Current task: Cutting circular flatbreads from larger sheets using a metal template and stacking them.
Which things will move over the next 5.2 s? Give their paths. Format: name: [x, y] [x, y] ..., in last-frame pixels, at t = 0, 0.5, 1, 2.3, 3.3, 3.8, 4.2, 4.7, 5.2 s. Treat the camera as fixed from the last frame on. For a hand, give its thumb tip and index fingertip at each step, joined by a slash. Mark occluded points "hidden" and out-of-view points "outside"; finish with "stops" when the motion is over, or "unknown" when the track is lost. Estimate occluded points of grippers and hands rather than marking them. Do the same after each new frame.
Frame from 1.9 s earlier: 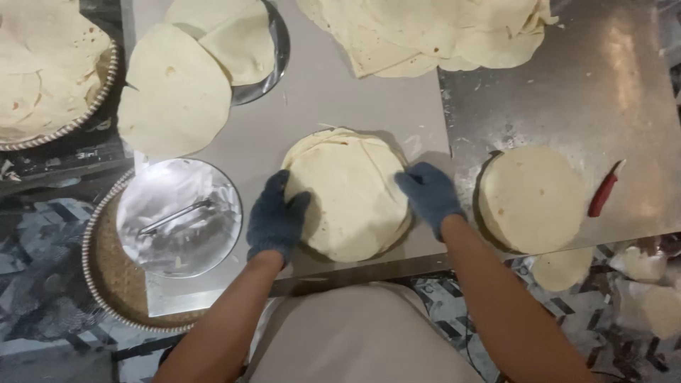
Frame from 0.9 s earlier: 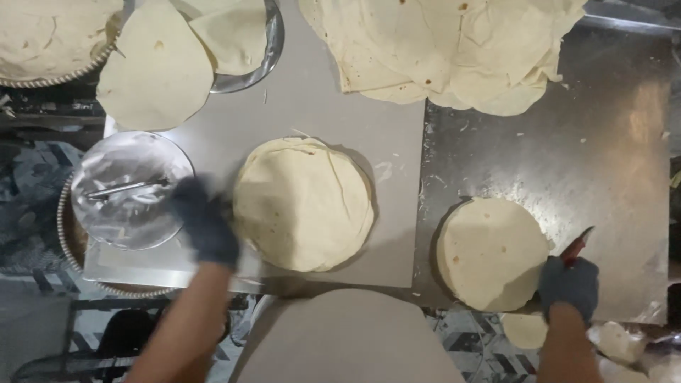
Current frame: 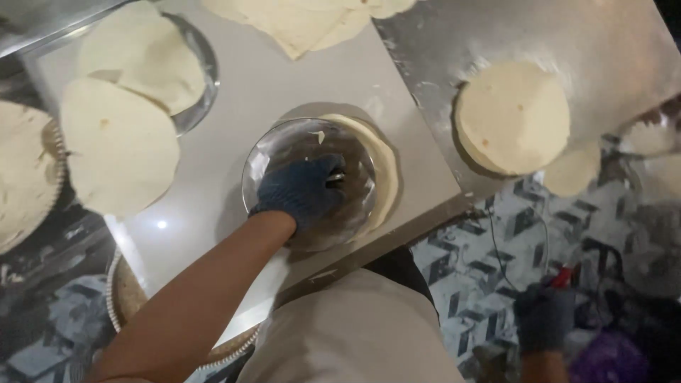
round metal template with handle: [309, 185] [318, 184] [308, 182] [316, 184] [331, 177] [325, 178] stops
red-handled knife: [562, 278] [548, 289] [400, 124] hidden hidden [413, 236] [408, 235] hidden hidden
flatbread trimmings: hidden hidden hidden hidden [277, 123] [281, 116] [282, 118] [275, 106] [275, 106]
left hand: [338, 190]/[339, 173] [352, 195]/[346, 179] [350, 178]/[340, 144] [353, 173]/[351, 139] [381, 176]/[366, 171] [286, 145]/[277, 129] [280, 156]/[261, 125] [370, 180]/[369, 176] [367, 181]/[368, 182]
right hand: [547, 283]/[562, 270] [537, 294]/[536, 290] [408, 139]/[397, 127] [272, 155]/[273, 162] [387, 219]/[398, 195] [406, 259]/[421, 238] [400, 256]/[421, 229] [296, 263]/[308, 238] [328, 283]/[335, 270]

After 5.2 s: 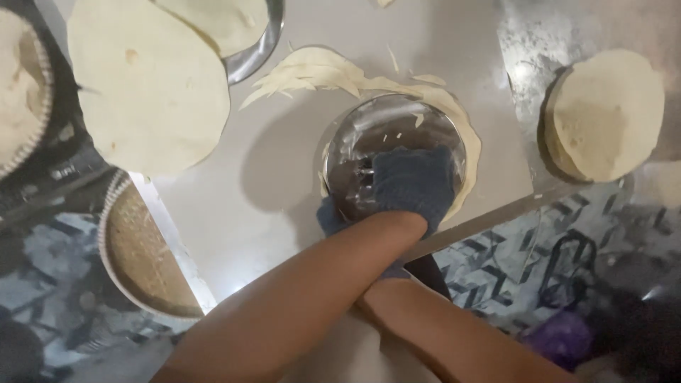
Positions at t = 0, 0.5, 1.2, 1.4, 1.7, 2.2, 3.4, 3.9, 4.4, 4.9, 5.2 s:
round metal template with handle: [395, 165] [373, 147] [402, 158] [410, 152] [413, 138] [413, 146] [371, 166] stops
red-handled knife: hidden hidden [478, 162] [485, 129] [487, 62] [598, 72] [674, 85] stops
flatbread trimmings: [319, 73] [319, 73] [319, 73] [319, 73] [319, 73] [319, 73] [267, 134] [176, 288] [133, 306] stops
left hand: [441, 173]/[438, 173] [425, 147]/[425, 150] [436, 137]/[434, 144] [443, 128]/[441, 133] [442, 128]/[439, 140] [480, 137]/[457, 96] [261, 188]/[243, 161] [179, 319]/[173, 300] [326, 209]/[294, 169] [305, 238]/[295, 237] [208, 230]/[182, 203]
right hand: [351, 269]/[357, 256] [447, 233]/[440, 228] [486, 167]/[470, 156] [493, 119]/[487, 109] [518, 41]/[473, 69] [574, 99]/[563, 56] [357, 15]/outside [206, 294]/[187, 238] [440, 181]/[479, 140] [287, 302]/[304, 225] [340, 248]/[337, 231]

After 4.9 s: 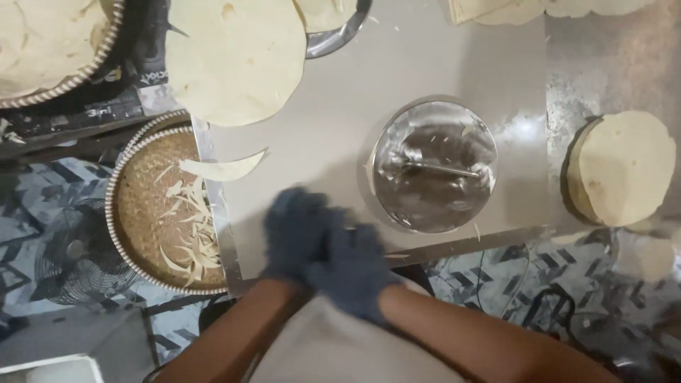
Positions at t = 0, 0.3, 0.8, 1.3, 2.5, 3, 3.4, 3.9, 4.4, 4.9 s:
round metal template with handle: [434, 166] [434, 166] [434, 166] [434, 166] [434, 166] [434, 166] [423, 160] [306, 159] [247, 184] [247, 175]
stack of flatbreads: hidden hidden hidden hidden hidden hidden hidden [412, 169] [413, 162] [435, 169]
oval flatbread sheet: [235, 55] [235, 55] [235, 55] [235, 55] [237, 30] outside outside stops
left hand: [335, 218]/[325, 215] [255, 183]/[240, 152] [376, 195]/[363, 155] [371, 182]/[366, 166] [194, 93]/[201, 92] outside [462, 184]/[448, 167] [341, 163]/[342, 144] [291, 189]/[281, 163] [292, 176]/[285, 161]
right hand: [307, 272]/[336, 206] [370, 234]/[372, 218] [432, 228]/[478, 192] [417, 235]/[456, 192] [376, 277]/[361, 262] [367, 253]/[363, 237] [368, 263]/[362, 246] [473, 177]/[487, 162] [445, 148]/[454, 136] [472, 154]/[469, 135]

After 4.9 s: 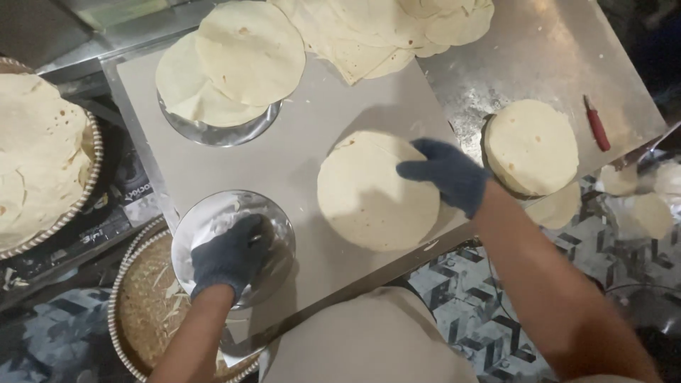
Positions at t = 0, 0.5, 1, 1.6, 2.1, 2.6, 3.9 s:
stack of flatbreads: [379, 190] [364, 190] [366, 193] [369, 189] [370, 191] [366, 186] [520, 143]
left hand: [269, 237]/[262, 227] [269, 240]/[262, 228] [353, 217]/[334, 174] [368, 240]/[357, 192] [343, 179]/[320, 151] [340, 170]/[325, 159] [483, 141]/[459, 122]
right hand: [401, 169]/[398, 156] [368, 263]/[355, 236] [393, 242]/[413, 208] [393, 245]/[419, 207] [444, 244]/[464, 227] [517, 273]/[508, 265] [538, 241]/[541, 240]

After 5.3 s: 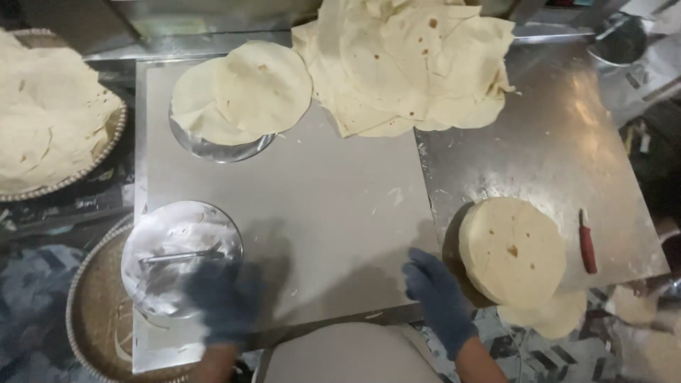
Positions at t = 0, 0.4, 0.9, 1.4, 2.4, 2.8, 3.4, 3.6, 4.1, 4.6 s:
round metal template with handle: [182, 259] [224, 231] [381, 190] [428, 183] stops
brown-spotted flatbread sheet: hidden hidden hidden hidden [551, 47] [398, 216] [302, 254] [292, 240] [298, 272] [282, 265]
left hand: [252, 271]/[236, 265] [260, 226]/[238, 224] [388, 217]/[365, 180] [346, 254]/[340, 234] [335, 247]/[315, 232] [346, 232]/[319, 194] [301, 262]/[287, 226] [274, 255]/[260, 219] [262, 279]/[244, 263] [285, 285]/[287, 299]
right hand: [411, 271]/[408, 255] [447, 267]/[441, 256] [463, 254]/[451, 247] [455, 117]/[451, 108] outside [436, 124]/[422, 112] [332, 246]/[316, 250] [334, 241]/[320, 230] [324, 258]/[333, 247] [293, 293]/[296, 288]

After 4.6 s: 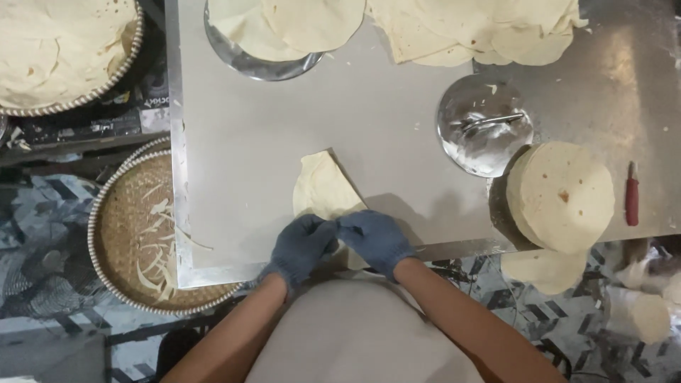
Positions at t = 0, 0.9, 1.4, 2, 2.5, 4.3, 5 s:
brown-spotted flatbread sheet: [328, 202] [329, 202] [353, 208] [366, 199] [368, 193] [361, 190] [361, 190]
creased flatbread sheet: hidden hidden hidden hidden hidden [568, 33] [386, 193]
left hand: [332, 223]/[332, 237] [330, 220]/[323, 240] [324, 217]/[324, 212] [307, 189]/[300, 188] [372, 204]/[338, 183] [394, 174]/[347, 140] [357, 192]/[346, 166]
right hand: [340, 231]/[340, 227] [348, 219]/[350, 216] [402, 188]/[404, 185] [401, 161]/[402, 149] [410, 182]/[402, 165] outside [403, 204]/[393, 172]

